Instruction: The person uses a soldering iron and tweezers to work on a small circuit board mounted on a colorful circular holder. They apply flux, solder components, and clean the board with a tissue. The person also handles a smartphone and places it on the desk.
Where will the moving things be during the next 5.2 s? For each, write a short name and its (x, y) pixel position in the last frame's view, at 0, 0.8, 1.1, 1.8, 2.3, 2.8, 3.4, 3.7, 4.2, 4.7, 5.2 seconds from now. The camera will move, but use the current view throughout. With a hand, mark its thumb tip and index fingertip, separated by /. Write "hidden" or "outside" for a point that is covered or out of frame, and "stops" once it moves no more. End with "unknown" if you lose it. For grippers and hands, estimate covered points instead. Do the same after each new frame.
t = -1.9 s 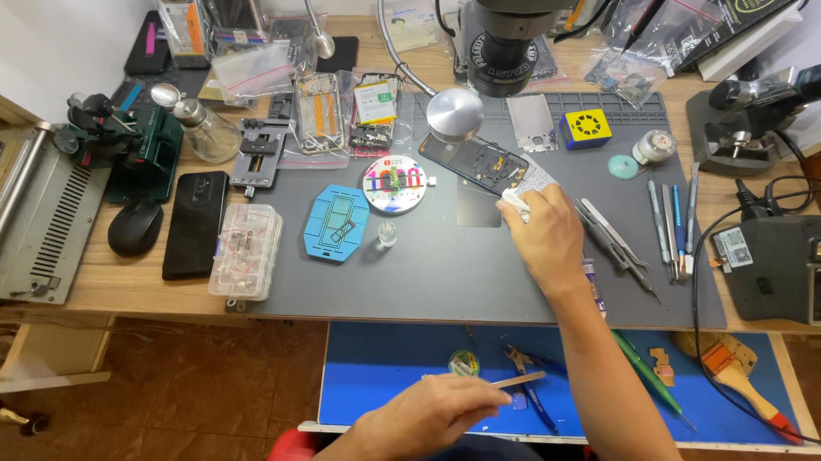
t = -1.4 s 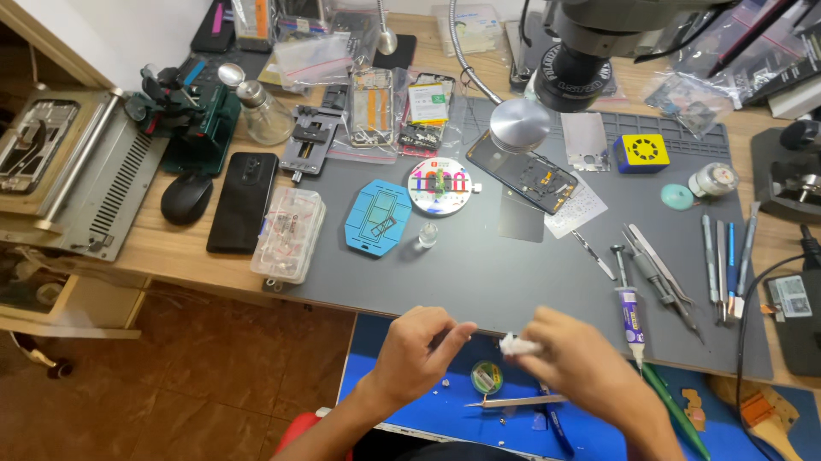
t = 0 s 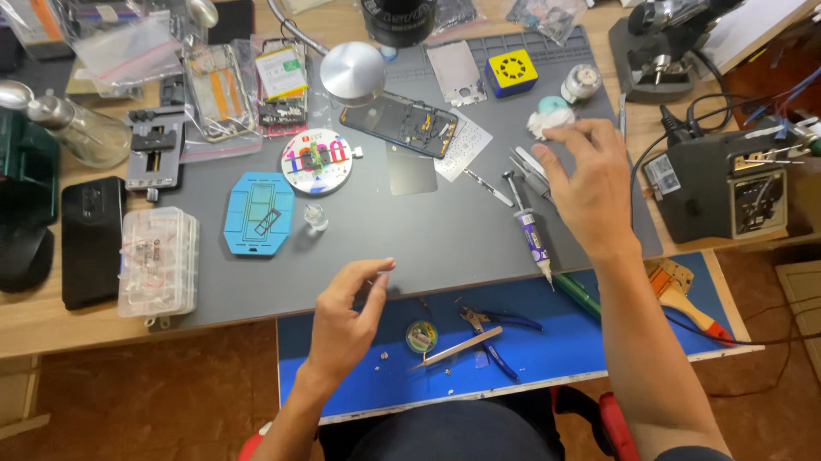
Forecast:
flux syringe with purple label: (531, 234) (610, 169) (606, 178) stops
bunch of metal tweezers and picks: (532, 172) (532, 172) (543, 170) (565, 181) stops
slim metal craft knife: (489, 187) (489, 187) (489, 187) (495, 170) hidden hidden hidden hidden hidden (545, 174) (545, 174)
black smartphone with exposed back: outside outside outside outside outside outside outside outside outside (388, 220) (389, 234)
left hand: (384, 280)/(393, 263) (384, 276)/(392, 264) (382, 276)/(391, 263) (375, 277)/(382, 266) (370, 277)/(375, 265) (59, 273)/(62, 256) outside outside outside (275, 261)/(256, 214) outside
right hand: (538, 151)/(545, 139) (597, 183)/(615, 169) (540, 182)/(545, 168) (502, 172)/(504, 179) (423, 210)/(419, 203) (236, 268)/(232, 263) (173, 314)/(168, 313) (138, 321)/(129, 318) (32, 277)/(59, 209) (375, 257)/(369, 182) (388, 267)/(379, 211)

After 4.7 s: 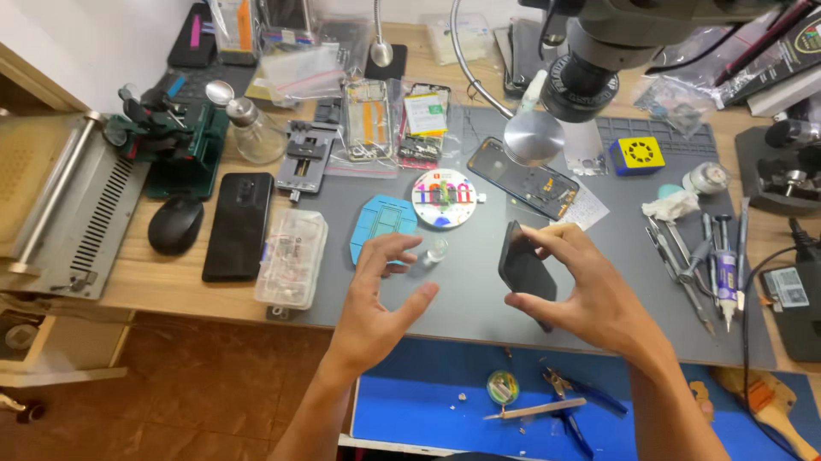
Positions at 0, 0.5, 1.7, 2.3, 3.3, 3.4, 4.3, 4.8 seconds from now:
black smartphone with exposed back: (526, 271) (498, 281) (514, 290) stops
left hand: (432, 288)/(422, 242) (160, 273)/(154, 262) (27, 325)/(11, 317) (470, 303)/(479, 289) (453, 290)/(464, 286) (454, 290)/(466, 286) (453, 294)/(466, 288) (447, 292)/(458, 284)
right hand: (509, 304)/(514, 232) (493, 311)/(494, 257) (469, 284)/(472, 281) (564, 416)/(563, 403) (483, 420)/(476, 405) (490, 415)/(482, 402) (572, 367)/(564, 360) (609, 306)/(619, 291)

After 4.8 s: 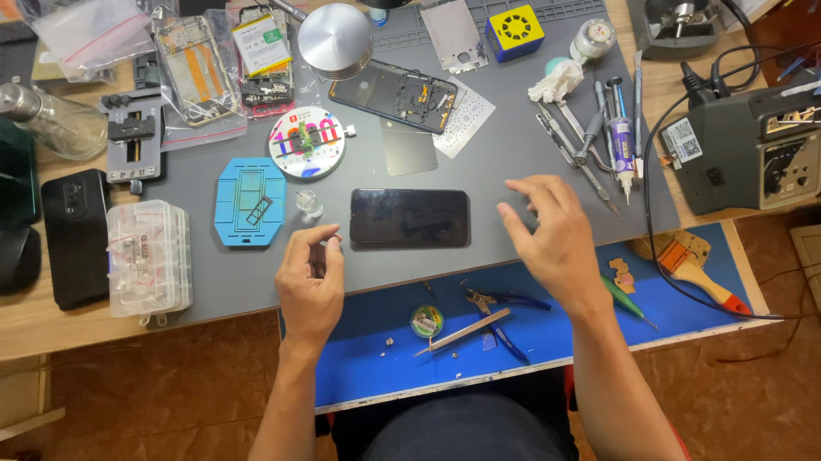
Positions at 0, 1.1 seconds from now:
right hand: (502, 209)/(508, 189) (527, 208)/(522, 202)

